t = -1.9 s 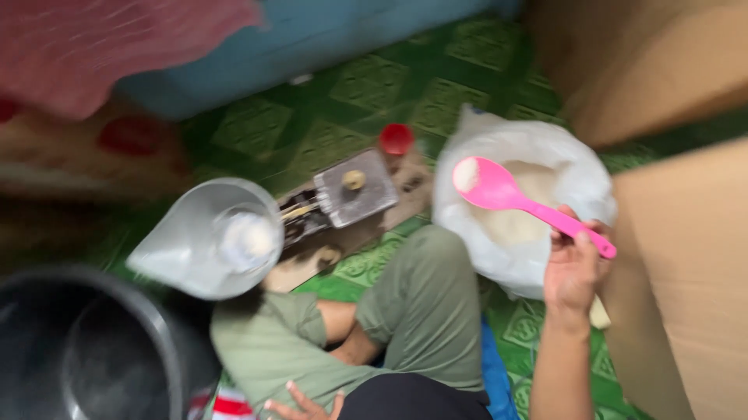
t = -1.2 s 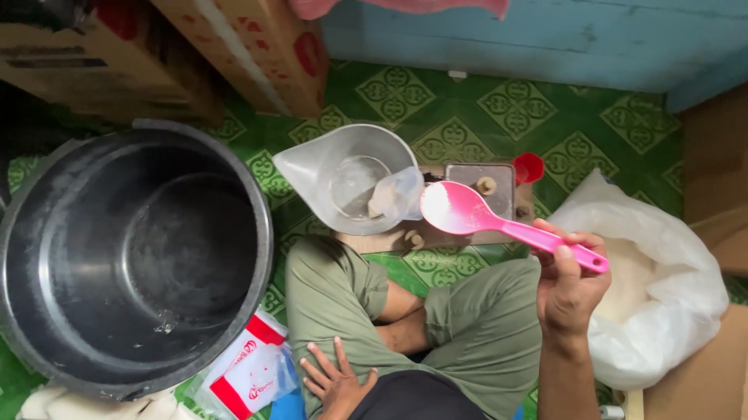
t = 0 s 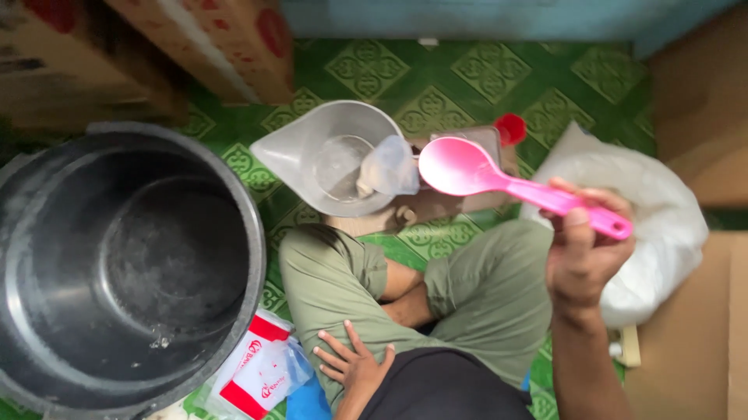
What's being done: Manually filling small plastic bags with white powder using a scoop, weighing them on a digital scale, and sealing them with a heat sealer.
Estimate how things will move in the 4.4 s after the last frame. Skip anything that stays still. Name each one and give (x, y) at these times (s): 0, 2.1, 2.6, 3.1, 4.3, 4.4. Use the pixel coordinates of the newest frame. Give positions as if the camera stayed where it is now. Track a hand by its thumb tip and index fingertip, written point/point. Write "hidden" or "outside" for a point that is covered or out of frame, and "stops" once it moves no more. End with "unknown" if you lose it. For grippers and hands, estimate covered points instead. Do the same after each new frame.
pink plastic spoon: (514, 187) (657, 240) (674, 272) (687, 235) (455, 195) (440, 204)
right hand: (571, 215)/(589, 196) (668, 249)/(676, 247) (708, 311)/(713, 308) (736, 287)/outside (474, 224)/(484, 204) (456, 234)/(445, 213)

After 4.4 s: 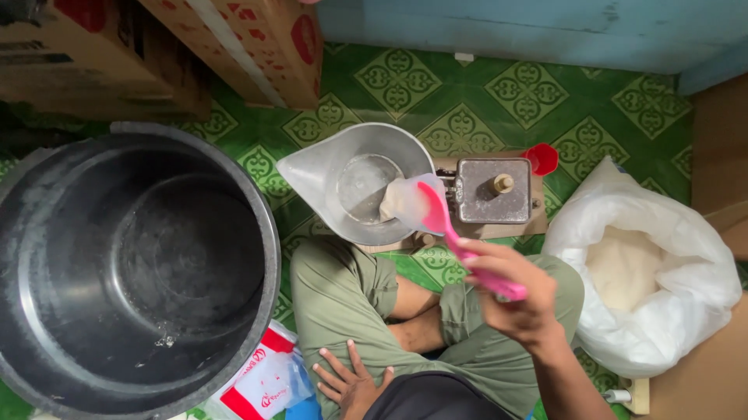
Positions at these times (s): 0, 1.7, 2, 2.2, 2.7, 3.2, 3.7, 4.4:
pink plastic spoon: (462, 246) (688, 312) (658, 304) (651, 302) (625, 294) stops
small clear plastic bag of white powder: (408, 199) (408, 199) (408, 199) (408, 199) (408, 199) (420, 202) (423, 208) (469, 325)
right hand: (475, 281)/(468, 261) (705, 309)/(719, 314) (662, 303)/(674, 307) (652, 307)/(665, 303) (660, 274)/(717, 260) (462, 209)/(471, 177) (424, 203)/(416, 197) (471, 367)/(449, 369)

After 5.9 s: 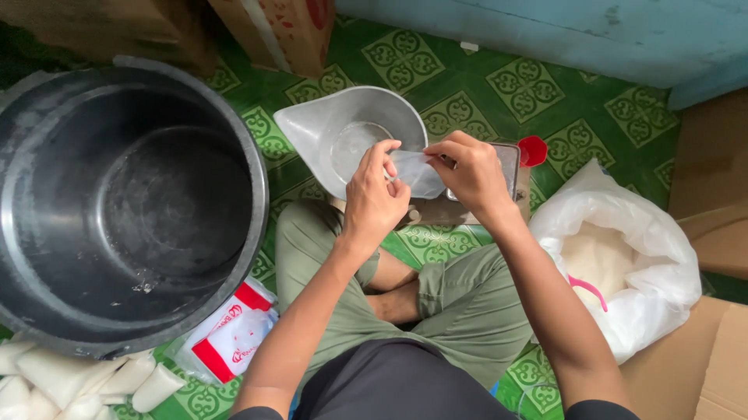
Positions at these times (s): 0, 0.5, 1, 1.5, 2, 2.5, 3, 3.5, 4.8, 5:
pink plastic spoon: (586, 286) (586, 286) (586, 286) (586, 286) (602, 287) (589, 291) (599, 316) (592, 307) (625, 286) (576, 260)
left hand: (394, 183)/(397, 145) (407, 180)/(405, 139) (411, 183)/(409, 141) (388, 188)/(378, 163) (400, 310)/(396, 287) (409, 321)/(392, 285) (401, 324)/(381, 290) (390, 324)/(366, 294) (301, 315)/(296, 332) (308, 314)/(304, 331)
right hand: (432, 158)/(428, 153) (427, 165)/(433, 148) (432, 163)/(436, 154) (468, 167)/(474, 170) (609, 274)/(615, 269) (635, 299)/(635, 300) (649, 323)/(665, 321) (641, 312)/(656, 308) (710, 346)/(734, 341) (663, 315)/(677, 301)

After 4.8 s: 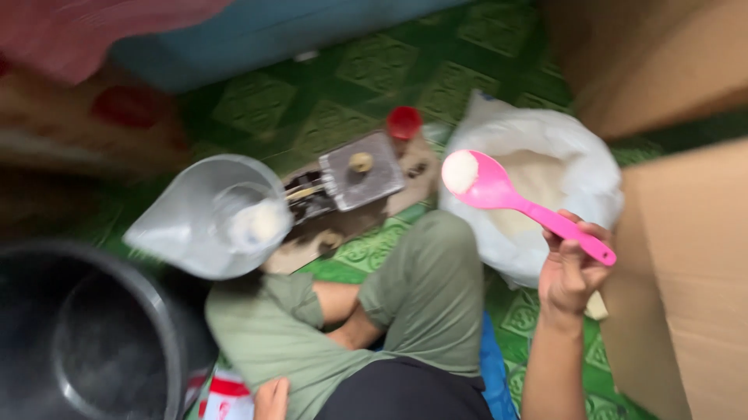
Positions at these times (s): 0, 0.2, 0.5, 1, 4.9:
pink plastic spoon: (521, 204) (432, 221) (320, 253) (227, 257) (541, 213)
right hand: (568, 242)/(585, 226) (491, 249)/(502, 226) (384, 262)/(390, 240) (284, 257)/(286, 237) (585, 255)/(600, 239)

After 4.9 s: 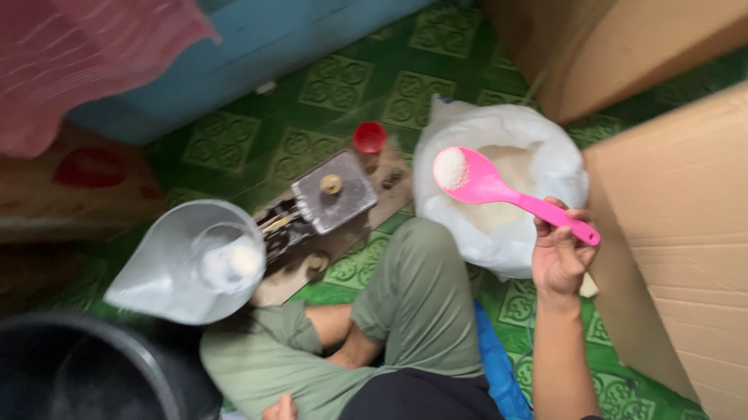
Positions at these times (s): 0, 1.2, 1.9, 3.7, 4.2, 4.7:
pink plastic spoon: (511, 196) (243, 282) (256, 290) (516, 184) (544, 197) (511, 191)
right hand: (560, 230)/(572, 212) (272, 302)/(255, 286) (293, 313)/(286, 305) (512, 193)/(519, 183) (568, 221)/(579, 216) (553, 229)/(567, 212)

